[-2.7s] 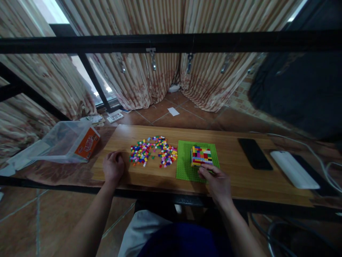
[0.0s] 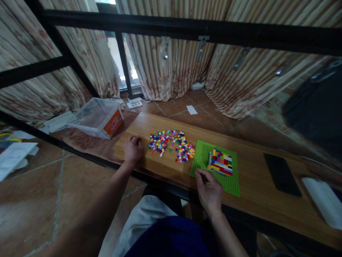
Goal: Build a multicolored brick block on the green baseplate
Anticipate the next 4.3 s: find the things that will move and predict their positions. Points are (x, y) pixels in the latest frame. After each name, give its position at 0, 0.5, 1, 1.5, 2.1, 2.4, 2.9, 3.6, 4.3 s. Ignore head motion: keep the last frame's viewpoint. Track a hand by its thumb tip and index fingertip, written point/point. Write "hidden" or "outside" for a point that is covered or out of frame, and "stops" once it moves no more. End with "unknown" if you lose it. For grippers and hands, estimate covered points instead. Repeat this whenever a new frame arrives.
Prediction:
small dark brick: hidden hidden hidden (212, 167) (216, 160) (217, 161) (217, 159) hidden hidden
right hand: (198, 172)/(195, 172) (175, 160)/(171, 159) (170, 153)/(168, 154) (213, 168)/(211, 165) (217, 162)/(214, 160) (218, 162)/(216, 159) (217, 160)/(217, 157) (225, 162)/(227, 158) (220, 175)/(229, 153)

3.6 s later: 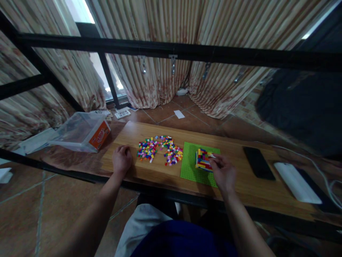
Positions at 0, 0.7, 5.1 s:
green baseplate with multicolored brick block: (201, 163) (208, 166) (202, 155)
left hand: (128, 150)/(130, 148) (128, 149)/(130, 148) (147, 141)/(149, 142)
right hand: (210, 159)/(211, 156) (208, 172)/(214, 151) unknown

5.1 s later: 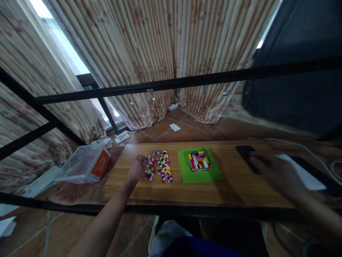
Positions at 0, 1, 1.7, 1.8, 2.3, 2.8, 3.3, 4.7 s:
small blue brick: hidden (189, 156) (199, 156) (199, 156) (198, 155) (198, 156) (198, 155) hidden
left hand: (145, 161)/(148, 161) (186, 157)/(190, 155) (198, 156)/(202, 156) (198, 156)/(202, 155) (197, 156)/(199, 154) (197, 157)/(199, 153) (198, 157)/(199, 152) (198, 176)/(192, 151)

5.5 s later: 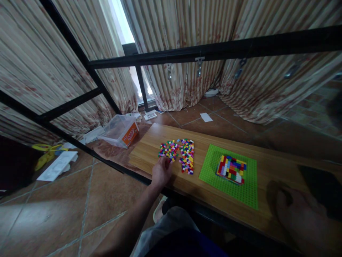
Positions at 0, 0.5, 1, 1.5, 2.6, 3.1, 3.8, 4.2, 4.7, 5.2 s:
small purple brick: hidden hidden hidden hidden hidden (204, 153) (225, 153) stops
left hand: (171, 163)/(170, 164) (172, 162)/(174, 162) (175, 160)/(178, 160) (179, 159)/(180, 158) (180, 154)/(183, 155) (203, 154)/(206, 156) (223, 154)/(225, 156) (224, 155)/(227, 156) (224, 157)/(225, 157) (222, 158)/(225, 152)

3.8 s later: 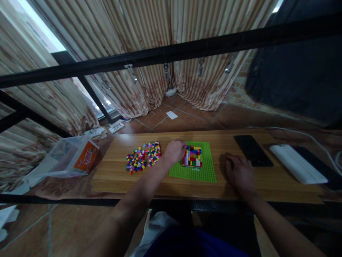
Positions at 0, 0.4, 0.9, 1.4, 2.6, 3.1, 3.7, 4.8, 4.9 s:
small red brick: hidden hidden hidden hidden hidden hidden (165, 158) (184, 147) (184, 147)
left hand: (183, 147)/(186, 149) (185, 148)/(188, 148) (186, 149)/(187, 149) (184, 151)/(186, 145) (153, 177)/(154, 178) (147, 171)/(150, 171) (164, 158)/(167, 156) (182, 148)/(189, 141) (182, 147)/(188, 141)

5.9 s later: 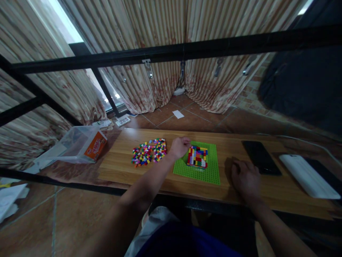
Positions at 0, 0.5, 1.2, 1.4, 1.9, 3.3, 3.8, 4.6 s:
small toy brick: hidden hidden hidden hidden (166, 164) (197, 150) (198, 149) hidden
left hand: (189, 146)/(192, 142) (161, 166)/(164, 164) (162, 171)/(164, 171) (162, 170)/(164, 172) (169, 162)/(172, 162) (195, 151)/(198, 151) (196, 153)/(198, 154) (163, 167)/(167, 163)

